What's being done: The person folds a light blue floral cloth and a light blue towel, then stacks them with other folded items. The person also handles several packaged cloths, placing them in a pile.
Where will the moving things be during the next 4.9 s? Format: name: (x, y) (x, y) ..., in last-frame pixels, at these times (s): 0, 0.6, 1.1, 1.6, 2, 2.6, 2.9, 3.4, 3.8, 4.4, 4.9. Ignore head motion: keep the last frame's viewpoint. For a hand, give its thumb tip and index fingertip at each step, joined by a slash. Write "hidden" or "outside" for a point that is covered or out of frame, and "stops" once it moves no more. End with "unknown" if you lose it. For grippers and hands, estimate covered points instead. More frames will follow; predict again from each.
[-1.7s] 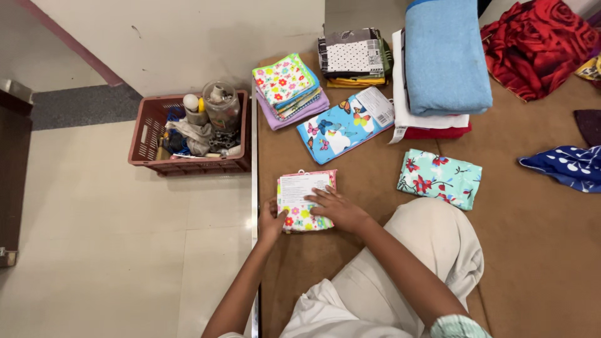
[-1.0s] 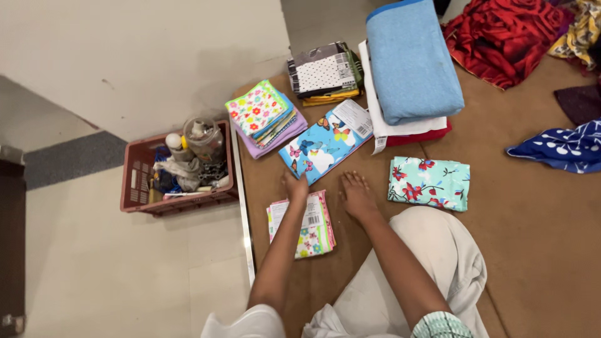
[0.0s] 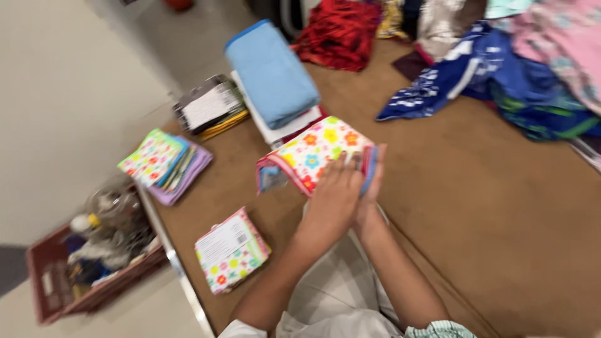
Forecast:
red-edged butterfly and floral cloth pack: (319, 155) (495, 295) (485, 298) (534, 172) (464, 254) (457, 243) (456, 238) (457, 237) (461, 238) (375, 218) (355, 215)
left hand: (355, 192)/(358, 170) (458, 322)/(471, 321) (464, 329)/(467, 328) (469, 222)/(485, 186) (430, 279)/(431, 267) (430, 243)/(421, 225) (445, 237)/(445, 217) (446, 234)/(436, 207) (444, 223)/(422, 214) (332, 200)/(369, 187) (320, 213)/(346, 195)
right hand: (382, 153)/(348, 149) (544, 268)/(538, 258) (495, 254)/(508, 247) (550, 239)/(554, 224) (485, 274)/(482, 268) (471, 223)/(485, 213) (468, 223)/(475, 213) (475, 233)/(491, 222) (473, 231)/(476, 225) (370, 200)/(384, 167) (361, 225)/(357, 187)

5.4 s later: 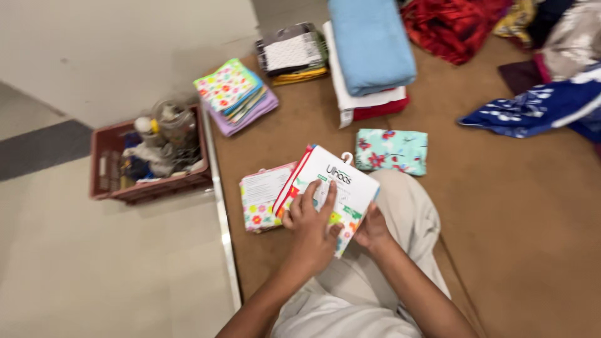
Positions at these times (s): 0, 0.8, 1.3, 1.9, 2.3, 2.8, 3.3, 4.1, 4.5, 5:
pink-edged floral cloth pack: (265, 198) (265, 198) (302, 163) (309, 121) (301, 123) (301, 123) (301, 123) (301, 123) (296, 113) (281, 151)
red-edged butterfly and floral cloth pack: (329, 197) (277, 194) (280, 184) (288, 124) (282, 127) (276, 130) (276, 130) (284, 133) (286, 129) (281, 116)
folded light blue floral cloth: (391, 151) (391, 151) (391, 151) (391, 151) (391, 151) (391, 152) (303, 185) (266, 201) stops
left hand: (341, 219)/(326, 184) (257, 191)/(237, 185) (268, 177)/(271, 175) (282, 123)/(260, 102) (311, 149)/(309, 131) (372, 148)/(369, 147) (287, 186)/(273, 173) (237, 177)/(230, 165) (270, 137)/(262, 138) (261, 133)/(252, 127)
right hand: (372, 201)/(344, 173) (291, 185)/(299, 170) (293, 173)/(301, 167) (325, 139)/(318, 126) (335, 152)/(333, 131) (380, 166)/(389, 145) (356, 168)/(356, 145) (293, 159)/(278, 149) (298, 152)/(302, 129) (299, 154)/(295, 131)

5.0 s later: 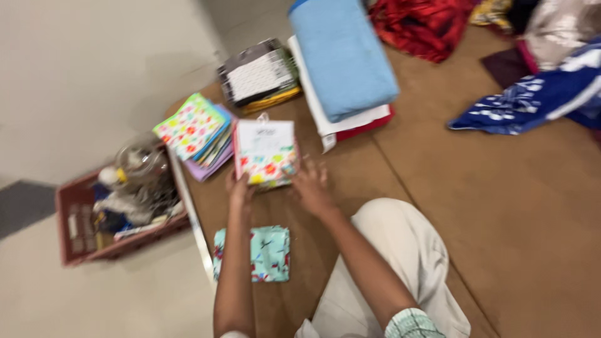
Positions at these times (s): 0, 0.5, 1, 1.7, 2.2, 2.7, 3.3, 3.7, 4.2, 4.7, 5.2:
pink-edged floral cloth pack: (270, 183) (284, 160) stops
orange-edged white floral cloth pack: hidden hidden outside outside outside outside outside outside outside outside (568, 255)
left hand: (246, 171)/(237, 165) (324, 212)/(309, 185) (526, 308)/(550, 279) (534, 314)/(556, 291) (518, 287)/(532, 268) (520, 283)/(532, 264) (557, 242)/(557, 234) (548, 214)/(551, 199) (545, 207)/(552, 195) (563, 156)/(567, 156) (570, 216)/(571, 215)
right hand: (291, 192)/(283, 168) (327, 211)/(325, 182) (525, 305)/(565, 280) (544, 317)/(576, 309) (523, 293)/(543, 275) (525, 288)/(545, 270) (526, 279)/(534, 259) outside outside outside (560, 302)/(556, 282)

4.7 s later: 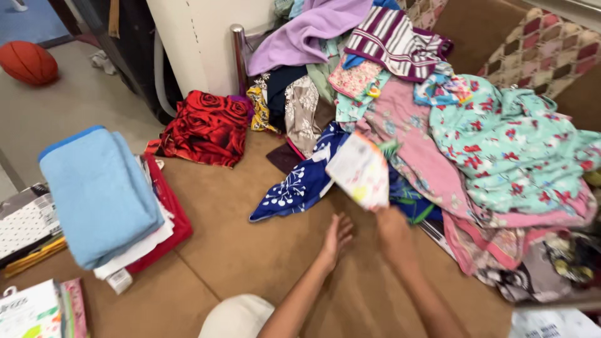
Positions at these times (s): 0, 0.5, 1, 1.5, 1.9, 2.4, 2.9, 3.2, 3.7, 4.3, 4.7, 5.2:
orange-edged white floral cloth pack: (360, 170) (357, 307) (390, 302) outside outside outside (387, 337) (384, 336) (381, 328) outside (310, 337) outside
left hand: (335, 219)/(343, 216) (351, 270)/(356, 266) (362, 277)/(347, 241) outside outside (361, 324)/(357, 313) (364, 337)/(366, 304) (363, 332)/(358, 301) (364, 336)/(366, 310) (357, 321)/(358, 325) outside/(261, 319) outside
right hand: (380, 219)/(376, 210) outside (428, 290)/(433, 277) outside outside outside/(419, 332) outside/(430, 328) outside/(445, 337) outside/(391, 328) outside/(408, 336) outside/(330, 329) outside

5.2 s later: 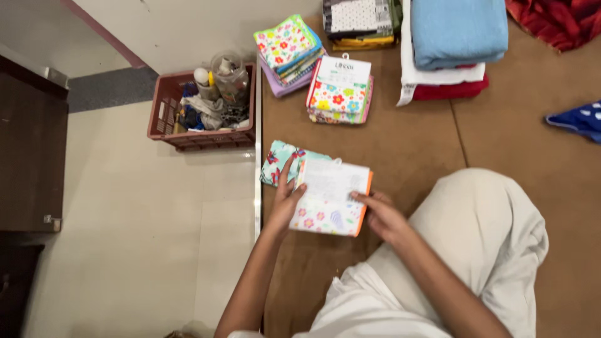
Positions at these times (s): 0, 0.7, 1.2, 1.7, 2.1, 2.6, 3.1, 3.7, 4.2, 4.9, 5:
orange-edged white floral cloth pack: (331, 197) (363, 99) (337, 105) (334, 94) (335, 81) stops
navy cloth with white print: (578, 122) (578, 122) (578, 122) (578, 122) (578, 122) (578, 122) (578, 122) (578, 122) outside outside outside
left hand: (308, 186)/(293, 158) (344, 79)/(339, 66) (349, 101)/(349, 81) (358, 103)/(350, 80) (448, 166)/(446, 129) outside outside outside outside outside outside
right hand: (357, 194)/(352, 190) (379, 88)/(408, 69) (356, 113)/(358, 91) (365, 113)/(370, 91) (465, 176)/(512, 146) outside outside outside outside outside outside

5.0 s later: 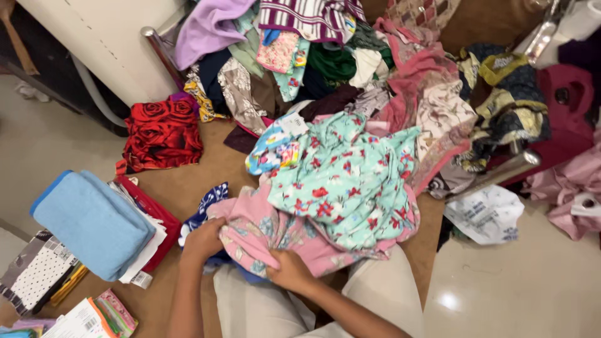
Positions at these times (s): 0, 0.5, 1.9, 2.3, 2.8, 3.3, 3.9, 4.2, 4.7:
pink floral garment: (272, 235) (228, 238) stops
large light blue floral garment: (343, 180) (353, 195) (353, 195) (353, 195) (353, 195) (352, 200) (318, 279) (327, 250) (327, 250)
navy cloth with white print: (205, 216) (190, 237) stops
purple and white striped towel: (305, 19) (305, 19) (302, 54) (324, 146) (325, 138) (315, 140) (288, 145) (297, 135) (313, 143)
lavender cloth: (209, 28) (209, 28) (226, 36) (224, 85) stops
pink and cream patterned scarf: (430, 99) (430, 99) (430, 99) (430, 99) (436, 94) (418, 92) (348, 153) (349, 125) (352, 126)
pink small-flowered cloth pack: (278, 52) (278, 52) (270, 144) (279, 233) (270, 225) stops
plain bright blue cloth: (270, 37) (270, 37) (279, 18) (300, 134) (283, 147) stops
small light blue floral cloth: (290, 82) (290, 82) (294, 141) (263, 150) stops
left hand: (227, 237)/(229, 225) (301, 202)/(302, 177) (282, 130)/(288, 126) (298, 219)/(313, 219) (342, 210)/(323, 178) (330, 221)/(311, 189) (310, 188)/(290, 164) (329, 181)/(297, 163) (326, 200)/(303, 181)
right hand: (272, 268)/(272, 258) (351, 196)/(349, 188) (330, 132)/(331, 122) (367, 178)/(365, 174) (405, 165)/(434, 156) (379, 176)/(383, 168) (299, 264)/(292, 255) (319, 205)/(312, 197) (338, 61)/(340, 42)

